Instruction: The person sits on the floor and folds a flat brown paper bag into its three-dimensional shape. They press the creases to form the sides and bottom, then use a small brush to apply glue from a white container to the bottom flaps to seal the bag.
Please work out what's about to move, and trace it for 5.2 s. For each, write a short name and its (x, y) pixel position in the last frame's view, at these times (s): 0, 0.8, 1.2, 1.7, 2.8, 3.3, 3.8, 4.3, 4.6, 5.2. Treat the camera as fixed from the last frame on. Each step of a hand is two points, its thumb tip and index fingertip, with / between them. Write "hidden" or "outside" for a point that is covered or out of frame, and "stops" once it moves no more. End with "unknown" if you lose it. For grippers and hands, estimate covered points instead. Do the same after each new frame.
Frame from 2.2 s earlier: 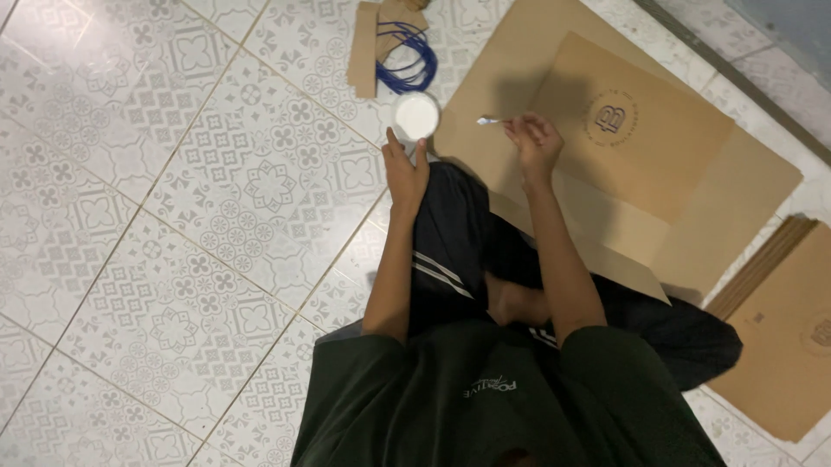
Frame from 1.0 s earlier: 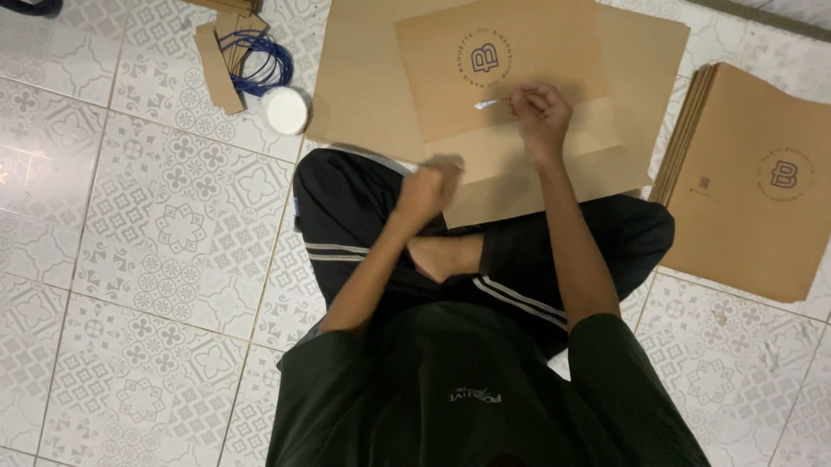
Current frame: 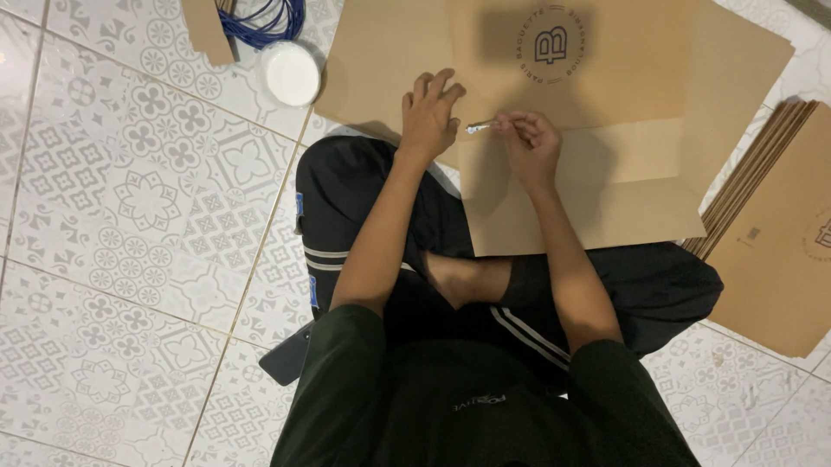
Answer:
small glue brush: (486, 125) (483, 128) (487, 132) (504, 132) (531, 129) (492, 138) (498, 139) (584, 122) (599, 130) (559, 131)
left hand: (451, 122)/(461, 93) (451, 123)/(462, 97) (452, 124)/(463, 98) (453, 126)/(464, 99) (463, 148)/(469, 105) (464, 151)/(469, 107) (463, 152)/(469, 107) (468, 152)/(470, 107) stops
right hand: (502, 119)/(505, 115) (497, 124)/(501, 121) (504, 126)/(508, 123) (523, 128)/(525, 125) (549, 125)/(556, 121) (502, 134)/(508, 126) (512, 132)/(514, 127) (611, 124)/(623, 119) (626, 127)/(633, 120) (584, 124)/(587, 117)

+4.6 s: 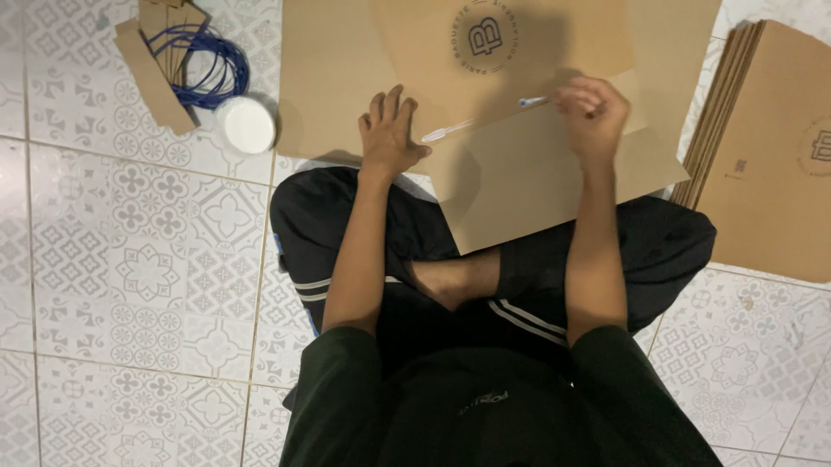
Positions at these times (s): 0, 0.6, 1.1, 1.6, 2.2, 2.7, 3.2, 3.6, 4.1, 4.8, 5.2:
small glue brush: (539, 100) (506, 111) (513, 106) (502, 112) (527, 104) (515, 109) (518, 110) (507, 112) (497, 112) (502, 113) (492, 114)
right hand: (563, 90)/(568, 82) (526, 99)/(528, 91) (529, 98)/(531, 93) (515, 100)/(517, 93) (541, 96)/(542, 90) (531, 99)/(528, 93) (531, 99)/(531, 95) (521, 101)/(524, 95) (509, 101)/(513, 97) (514, 103)/(513, 99) (505, 105)/(510, 100)

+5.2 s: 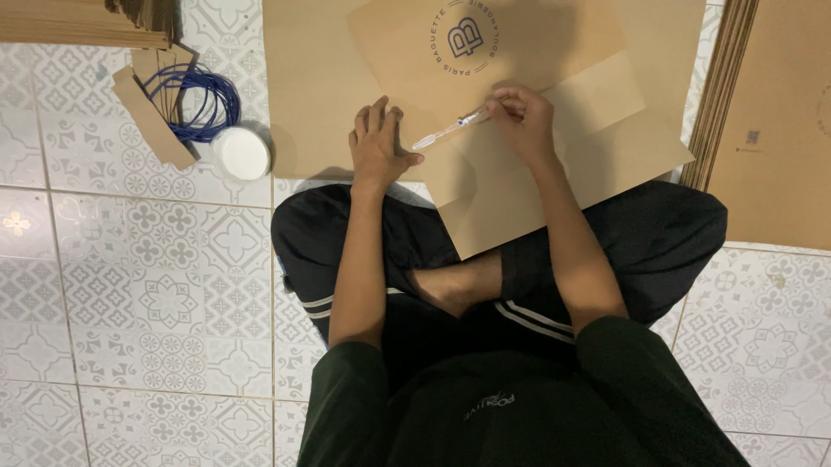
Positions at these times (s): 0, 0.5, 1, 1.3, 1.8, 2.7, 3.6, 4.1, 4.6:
small glue brush: (475, 114) (476, 113) (476, 113) (477, 113) (481, 112) (487, 109) (474, 116) (480, 116) (430, 133)
right hand: (487, 104)/(492, 98) (490, 104)/(494, 93) (491, 100)/(494, 97) (489, 100)/(493, 98) (496, 102)/(499, 96) (500, 97)/(503, 89) (485, 102)/(485, 98) (488, 103)/(488, 96) (442, 127)/(440, 123)

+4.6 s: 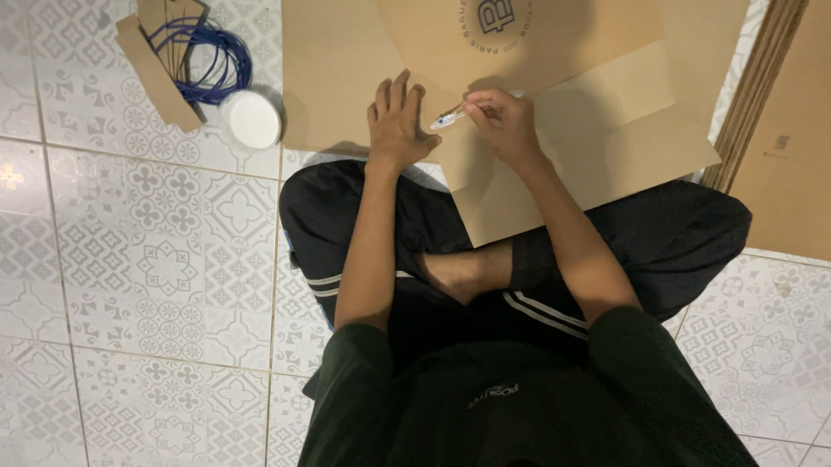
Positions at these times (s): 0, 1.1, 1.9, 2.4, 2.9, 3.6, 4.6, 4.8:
small glue brush: (453, 112) (446, 117) (442, 123) (453, 118) (461, 117) (480, 107) (498, 103) (464, 116)
right hand: (467, 106)/(465, 102) (459, 111)/(457, 109) (455, 116)/(450, 114) (465, 110)/(461, 109) (475, 108)/(472, 104) (488, 98)/(485, 95) (506, 92)/(506, 85) (478, 105)/(475, 100)

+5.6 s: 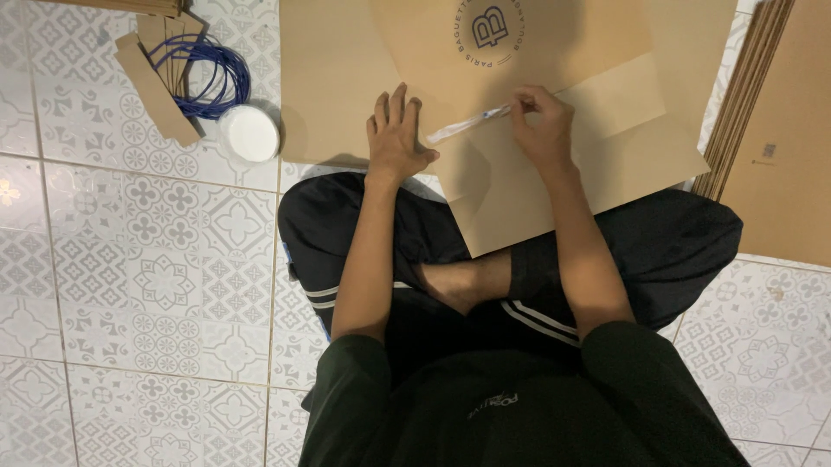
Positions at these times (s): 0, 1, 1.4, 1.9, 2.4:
small glue brush: (501, 109) (506, 107) (514, 105) (486, 113) (472, 121)
right hand: (510, 101)/(509, 92) (518, 99)/(517, 93) (524, 97)/(523, 90) (500, 102)/(499, 98) (490, 106)/(489, 102)

